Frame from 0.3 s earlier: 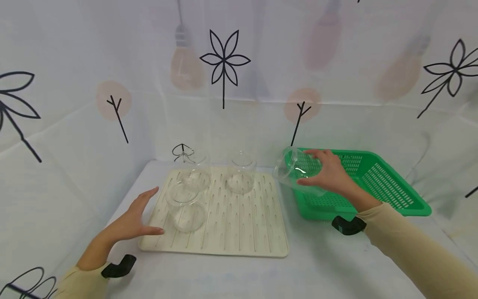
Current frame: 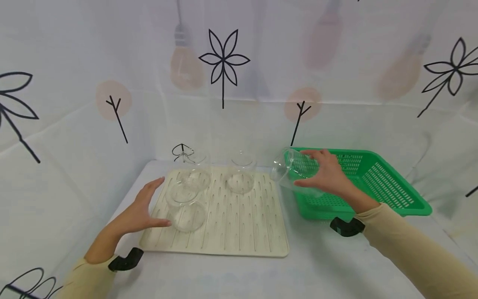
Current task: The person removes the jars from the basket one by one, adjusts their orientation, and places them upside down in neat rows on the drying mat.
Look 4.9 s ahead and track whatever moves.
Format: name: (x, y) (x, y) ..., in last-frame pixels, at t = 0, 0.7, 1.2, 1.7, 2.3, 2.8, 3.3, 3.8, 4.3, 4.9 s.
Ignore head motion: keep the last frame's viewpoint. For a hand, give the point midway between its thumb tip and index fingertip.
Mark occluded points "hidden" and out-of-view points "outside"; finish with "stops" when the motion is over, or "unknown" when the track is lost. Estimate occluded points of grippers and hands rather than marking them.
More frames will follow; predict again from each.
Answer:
clear plastic jar: (297, 171) (283, 170) (272, 172) (263, 174) (255, 177) (253, 180) (254, 176) (257, 174) (258, 169) (256, 169)
left hand: (174, 202) (196, 184) (217, 180) (231, 178) (244, 178) (251, 179) (248, 177) (246, 174) (244, 173) (247, 178)
right hand: (305, 168) (294, 170) (282, 173) (275, 176) (266, 179) (261, 182) (266, 172) (285, 168) (276, 188) (278, 178)

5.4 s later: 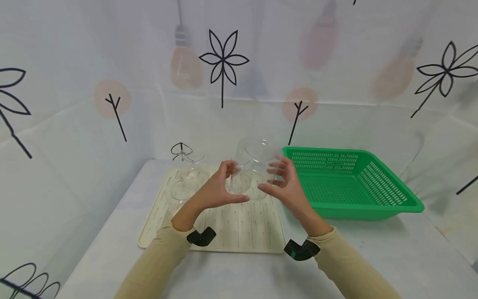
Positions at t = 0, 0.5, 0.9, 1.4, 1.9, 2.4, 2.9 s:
clear plastic jar: (254, 167) (251, 166) (248, 167) (246, 175) (245, 188) (242, 199) (241, 204)
left hand: (249, 181) (240, 177) (221, 176) (202, 180) (183, 190) (170, 204) (166, 217)
right hand: (274, 170) (269, 167) (265, 169) (262, 176) (258, 187) (256, 196) (255, 203)

